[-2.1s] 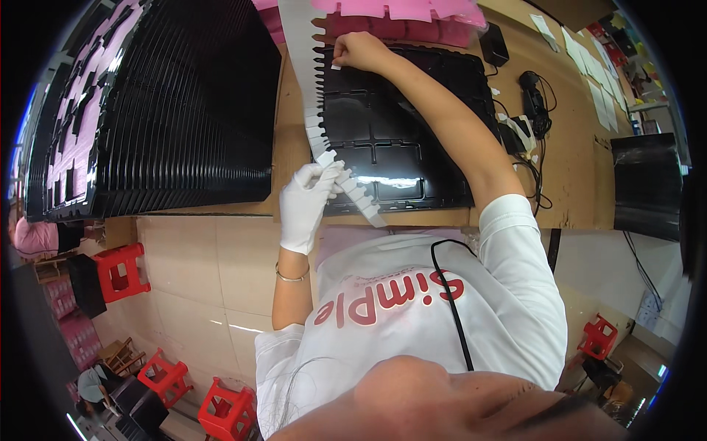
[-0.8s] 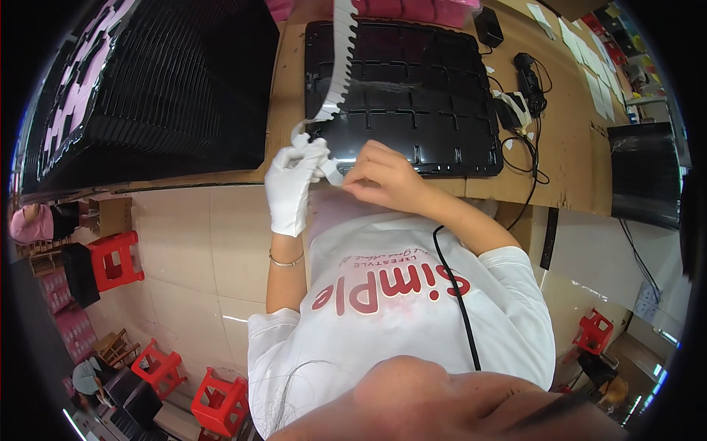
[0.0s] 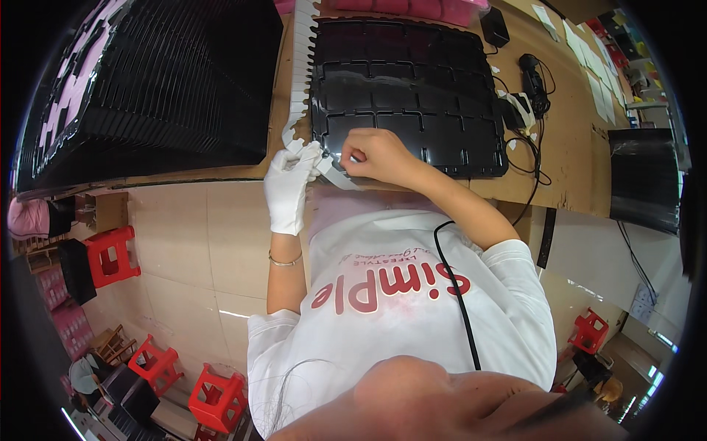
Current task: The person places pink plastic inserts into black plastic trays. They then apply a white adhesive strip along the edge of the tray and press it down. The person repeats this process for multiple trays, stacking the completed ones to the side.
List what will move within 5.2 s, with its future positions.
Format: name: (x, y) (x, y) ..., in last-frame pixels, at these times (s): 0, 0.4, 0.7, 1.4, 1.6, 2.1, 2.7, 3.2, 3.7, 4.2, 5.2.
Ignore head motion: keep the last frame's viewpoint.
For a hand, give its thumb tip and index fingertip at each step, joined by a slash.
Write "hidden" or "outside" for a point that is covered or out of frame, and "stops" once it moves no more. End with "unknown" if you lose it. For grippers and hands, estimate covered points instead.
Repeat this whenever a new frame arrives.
long white strip of adhesive tabs: (297, 99) (297, 95) (343, 86) (330, 69) (338, 69) (359, 73) (365, 74) (372, 75) (362, 72) (325, 33) (325, 33)
small white adhesive tab backings: (351, 160) (358, 164) (364, 167) (455, 48) (456, 50) hidden hidden (476, 146) (518, 225) hidden hidden
left hand: (314, 148)/(310, 151) (325, 147)/(317, 156) (350, 141)/(342, 145) (354, 143)/(346, 145) (354, 140)/(346, 141) (390, 144)/(384, 143) (410, 139)/(406, 143) (413, 147)/(406, 151) (414, 147)/(408, 140) (372, 199)/(348, 194) (347, 42)/(346, 46)
right hand: (348, 162)/(353, 158) (366, 147)/(356, 147) (368, 173)/(370, 170) (458, 47)/(461, 45) (458, 53)/(460, 51) (417, 153)/(408, 151) (441, 174)/(444, 169) (480, 147)/(484, 145) (523, 223)/(526, 222) (561, 199)/(562, 200) outside

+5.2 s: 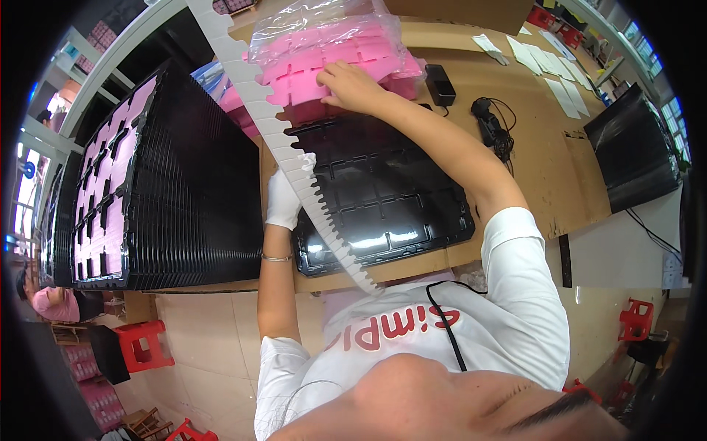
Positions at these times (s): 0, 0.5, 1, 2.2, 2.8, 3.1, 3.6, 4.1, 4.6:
pink slotted insert sheet: (331, 64) (332, 65) (330, 68) (343, 127) (370, 179) stops
left hand: (309, 159)/(311, 161) (311, 144)/(310, 142) (312, 144)/(311, 141) (293, 132)/(292, 129) (312, 214)/(292, 202) (321, 230)/(293, 213) (290, 239)/(323, 231) (304, 193)/(295, 176) (309, 171)/(311, 151)
right hand: (325, 101)/(323, 84) (310, 79)/(312, 72) (320, 103)/(316, 96) (405, 137)/(399, 139) (441, 202)/(446, 193) (445, 200)/(456, 184) (443, 205)/(449, 189) (457, 153)/(468, 137) (416, 136)/(417, 121)

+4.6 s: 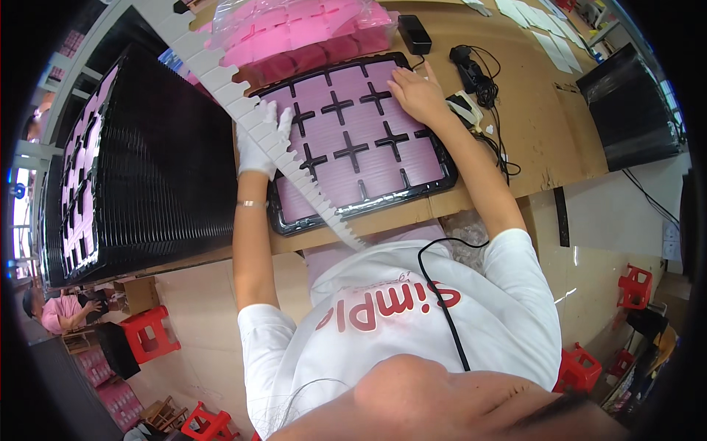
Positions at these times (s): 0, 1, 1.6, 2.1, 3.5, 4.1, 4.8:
long white strip of adhesive tabs: (268, 141) (268, 141) (268, 141) (268, 141) (222, 185) (234, 167) (241, 165)
black plastic tray: (348, 138) (333, 139) (85, 157) (77, 200) stops
pink slotted insert sheet: (345, 130) (334, 130) (78, 153) (74, 198) stops
small white adhesive tab backings: hidden hidden hidden hidden (324, 214) (280, 107) (280, 110)
left hand: (282, 131)/(283, 110) (275, 185)/(241, 169) (45, 249)/(43, 244) (108, 217)/(95, 196) (282, 193)/(285, 190) (292, 193)/(290, 192) (297, 191)/(295, 191)
right hand: (391, 86)/(392, 71) (457, 164)/(464, 129) (464, 161)/(461, 133) (439, 163)/(434, 130) (330, 219)/(331, 212) (281, 104)/(283, 98) (282, 107)/(285, 101)

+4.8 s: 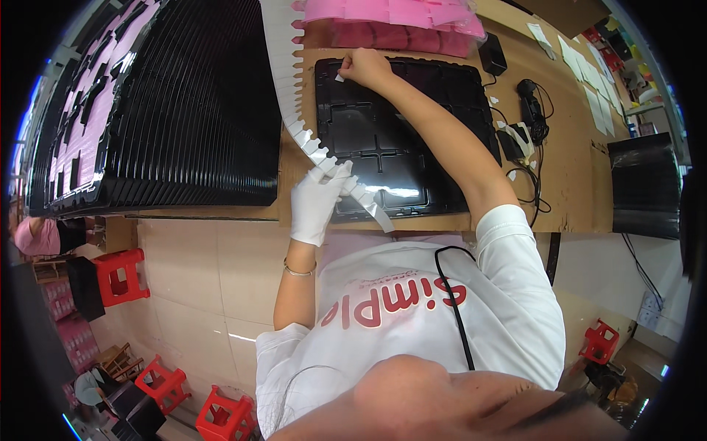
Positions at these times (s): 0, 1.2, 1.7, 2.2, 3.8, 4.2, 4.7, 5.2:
long white strip of adhesive tabs: (293, 121) (248, 154) (293, 152) (280, 152) (301, 99) (303, 101) (343, 127) (339, 113)
small white adhesive tab backings: (339, 77) (353, 197) (352, 193) (350, 190) (452, 80) (457, 97) (394, 198) (469, 189)
left hand: (350, 167)/(343, 166) (315, 186)/(303, 180) (342, 192)/(336, 189) (337, 192)/(332, 188) (364, 183)/(362, 185) (364, 180)/(362, 182) (390, 185)/(386, 185) (394, 183)/(389, 183)
right hand: (343, 74)/(348, 70) (357, 194)/(360, 187) (361, 194)/(364, 188) (355, 187)/(356, 178) (455, 77)/(460, 74) (465, 94)/(461, 96) (398, 199)/(398, 195) (477, 192)/(478, 190)

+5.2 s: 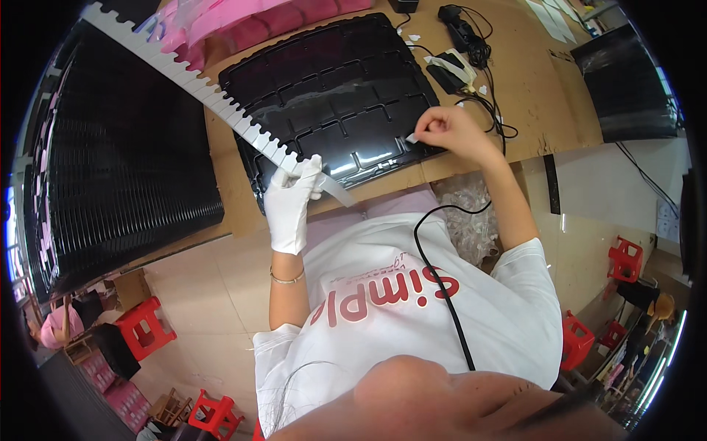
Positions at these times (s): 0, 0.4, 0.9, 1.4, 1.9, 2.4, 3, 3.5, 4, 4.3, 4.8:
long white strip of adhesive tabs: (232, 116) (254, 105) (253, 105) (254, 106) (198, 99) (187, 83) (240, 87) stops
pink slotted insert sheet: hidden hidden hidden hidden outside outside outside (289, 16) (321, 71) (329, 88) (329, 89)
small white adhesive tab backings: (412, 138) (421, 132) (430, 163) hidden hidden hidden hidden hidden hidden hidden hidden
left hand: (317, 160)/(316, 162) (329, 166)/(324, 166) (329, 166)/(323, 165) (331, 214)/(337, 195) (298, 185)/(313, 174) (217, 129)/(241, 130) (287, 21)/outside (272, 60)/(264, 47) (270, 142)/(262, 136) (272, 152)/(249, 148) (257, 76)/(240, 64)
right hand: (421, 139)/(422, 136) (426, 129)/(432, 127) (437, 161)/(441, 158) (533, 200)/(538, 199) outside (289, 3)/outside outside (357, 31)/(359, 34) (411, 99)/(419, 103) (418, 112)/(430, 118) (372, 37)/(375, 16)

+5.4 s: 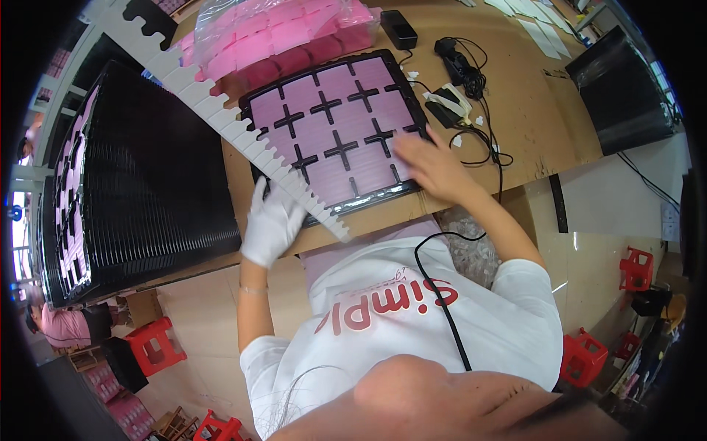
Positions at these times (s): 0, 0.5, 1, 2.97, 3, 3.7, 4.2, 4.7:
long white strip of adhesive tabs: (245, 141) (245, 141) (245, 141) (225, 174) (221, 175) (241, 152) (231, 165) (223, 186)
black plastic tray: (337, 135) (338, 140) (175, 156) (67, 219) stops
pink slotted insert sheet: (334, 129) (334, 131) (172, 143) (63, 218) stops
small white adhesive tab backings: hidden hidden hidden (317, 214) (316, 214) (268, 115) (276, 116) (291, 224)
left hand: (300, 201)/(302, 186) (270, 206)/(256, 207) (85, 291)/(61, 276) (294, 194)/(294, 196) (293, 193)/(293, 195) (288, 195)/(284, 193) (275, 197)/(268, 193) (271, 207)/(268, 206)
right hand: (412, 165)/(403, 150) (433, 155)/(435, 129) (479, 160)/(470, 123) (324, 219)/(326, 213) (324, 217)/(325, 211) (269, 110)/(271, 106) (279, 114)/(276, 115) (296, 230)/(299, 224)

